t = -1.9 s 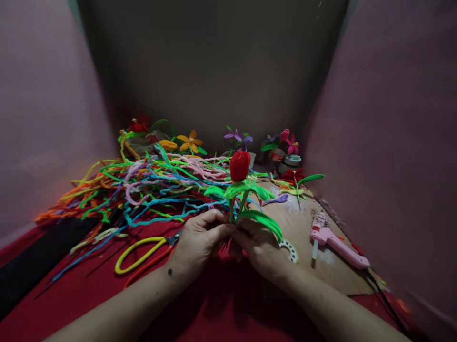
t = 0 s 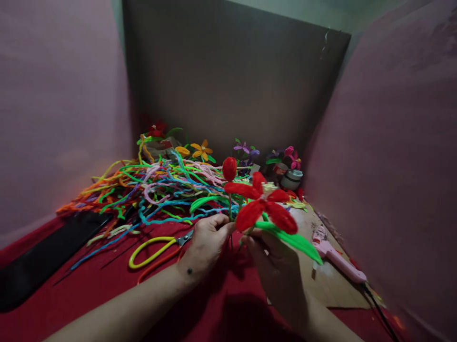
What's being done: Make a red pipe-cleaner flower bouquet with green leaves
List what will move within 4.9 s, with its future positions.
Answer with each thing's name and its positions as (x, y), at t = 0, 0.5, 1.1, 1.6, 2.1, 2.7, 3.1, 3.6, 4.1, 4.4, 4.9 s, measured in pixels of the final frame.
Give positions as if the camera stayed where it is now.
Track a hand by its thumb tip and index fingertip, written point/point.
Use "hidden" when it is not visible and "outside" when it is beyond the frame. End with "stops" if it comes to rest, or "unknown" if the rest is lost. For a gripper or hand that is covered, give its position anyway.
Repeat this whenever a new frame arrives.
pipe-cleaner bouquet with red bud and green leaves: (230, 193) (232, 194) (241, 197) (241, 202) (236, 199) (235, 198) (236, 198) (229, 200) (223, 200) (221, 202) (219, 193)
red open-petal pipe-cleaner flower with leaf: (261, 207) (249, 196) (252, 198) (248, 204) (227, 206) (221, 196) (224, 200) (219, 203) (214, 207) (212, 211) (216, 197)
left hand: (239, 223)/(237, 232) (238, 226)/(237, 234) (244, 233)/(244, 234) (247, 236)/(245, 243) unknown
right hand: (247, 237)/(242, 242) (241, 228)/(240, 237) (243, 228)/(241, 234) (244, 232)/(243, 237) (242, 235)/(241, 233) (234, 239)/(230, 248) (238, 241)/(231, 249) (240, 244)/(233, 252) (243, 250)/(229, 248) (241, 246)/(226, 247) (290, 269)/(279, 239)

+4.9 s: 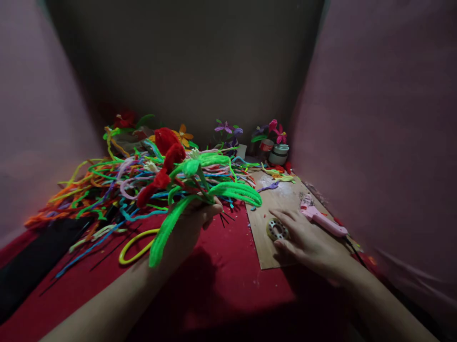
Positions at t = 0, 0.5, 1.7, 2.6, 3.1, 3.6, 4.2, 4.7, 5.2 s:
pipe-cleaner bouquet with red bud and green leaves: (194, 178) (196, 181) hidden (214, 188) (217, 189) (218, 189) (223, 191) (228, 193) (235, 193)
red open-petal pipe-cleaner flower with leaf: (161, 179) (168, 177) hidden (199, 177) (193, 181) (200, 177) (219, 177) (221, 176) (231, 175)
tape roll with white perforated core: (277, 231) (277, 216) (236, 206) (240, 209) (241, 204) (240, 202) hidden hidden hidden
right hand: (278, 238)/(266, 213) (275, 221)/(271, 195) (237, 214)/(227, 196) (235, 216)/(229, 209) (233, 215)/(227, 218) (232, 210)/(233, 210) (227, 214)/(227, 216) (230, 221)/(228, 220) (231, 219)/(228, 233)

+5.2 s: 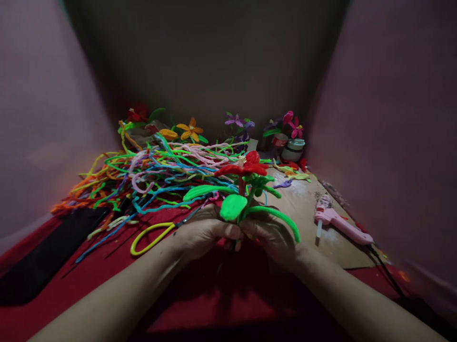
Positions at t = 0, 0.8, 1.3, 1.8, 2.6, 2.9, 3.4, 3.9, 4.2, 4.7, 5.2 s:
pipe-cleaner bouquet with red bud and green leaves: (246, 191) (257, 190) (259, 192) (257, 191) (261, 190) (262, 189) (262, 191) (264, 190) (261, 186) (265, 187) (266, 188)
red open-petal pipe-cleaner flower with leaf: (241, 171) (257, 169) (263, 170) (260, 167) (273, 172) (278, 177) (283, 183) (282, 185) (279, 180) (284, 185) (288, 184)
left hand: (237, 234)/(246, 237) (241, 209)/(238, 220) (241, 211)/(237, 223) (243, 219)/(238, 228) (243, 209)/(238, 231) (244, 209)/(237, 229) (238, 211)/(236, 213) (237, 221)/(243, 224) (231, 220)/(240, 220) (235, 221)/(241, 220) (243, 212)/(242, 221)
right hand: (241, 218)/(237, 233) (241, 211)/(237, 206) (242, 214)/(242, 208) unknown

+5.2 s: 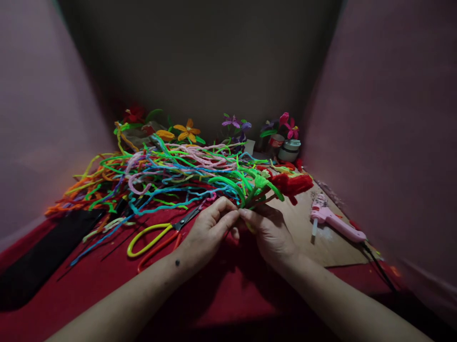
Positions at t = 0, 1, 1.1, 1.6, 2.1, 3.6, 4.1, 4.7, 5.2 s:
red open-petal pipe-cleaner flower with leaf: (283, 183) (284, 188) (283, 186) (282, 185) (283, 188) (287, 190) (283, 189) (271, 176) (266, 177)
left hand: (240, 212)/(239, 220) (237, 210)/(232, 220) (238, 211)/(233, 221) (238, 212)/(232, 215) (234, 214)/(231, 214) (235, 222)/(241, 211) (234, 219)/(241, 213) (239, 216)/(235, 212) (240, 218)/(234, 219)
right hand: (242, 211)/(239, 206) (236, 222)/(235, 213) (237, 221)/(235, 208) (238, 220)/(233, 213) (238, 218)/(236, 230) (241, 212)/(234, 208) (238, 213)/(234, 210) (240, 212)/(236, 208) (242, 208)/(234, 213)

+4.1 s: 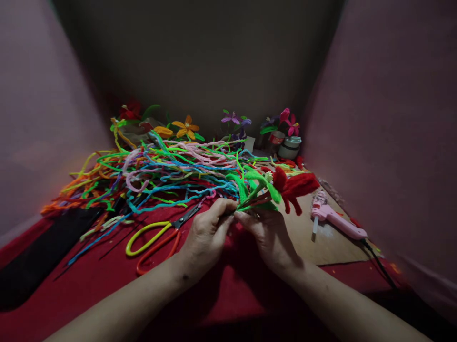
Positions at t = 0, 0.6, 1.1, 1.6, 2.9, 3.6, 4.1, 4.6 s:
pipe-cleaner bouquet with red bud and green leaves: (263, 190) (258, 180) (256, 181) (259, 181) (263, 192) (261, 187) (253, 184) (251, 189)
red open-petal pipe-cleaner flower with leaf: (284, 187) (272, 174) (266, 175) (271, 175) (283, 185) (274, 181) (262, 171) (257, 170)
left hand: (233, 218)/(241, 212) (239, 215)/(235, 210) (240, 216)/(234, 217) (237, 206)/(238, 218) (239, 213)/(238, 213) (233, 214)/(239, 215) (237, 209)/(236, 214) (239, 221)/(237, 231)
right hand: (238, 212)/(234, 208) (240, 211)/(236, 206) (242, 207)/(233, 211) (245, 206)/(234, 223) (239, 215)/(233, 215) (241, 210)/(232, 206) stops

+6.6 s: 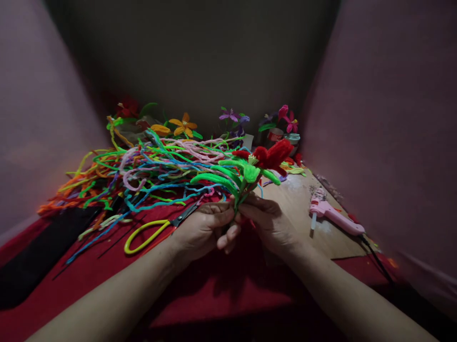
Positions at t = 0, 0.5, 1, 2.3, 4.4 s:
pipe-cleaner bouquet with red bud and green leaves: (248, 175) (253, 176) (258, 179) (253, 177) (259, 177)
red open-petal pipe-cleaner flower with leaf: (258, 159) (268, 167) (276, 175) (260, 160) (272, 165)
left hand: (236, 208)/(239, 227) (239, 208)/(239, 223) (237, 219)/(236, 236) (242, 210)/(244, 226) (237, 206)/(246, 215)
right hand: (240, 207)/(238, 216) (239, 204)/(234, 216) (240, 214)/(233, 204) unknown

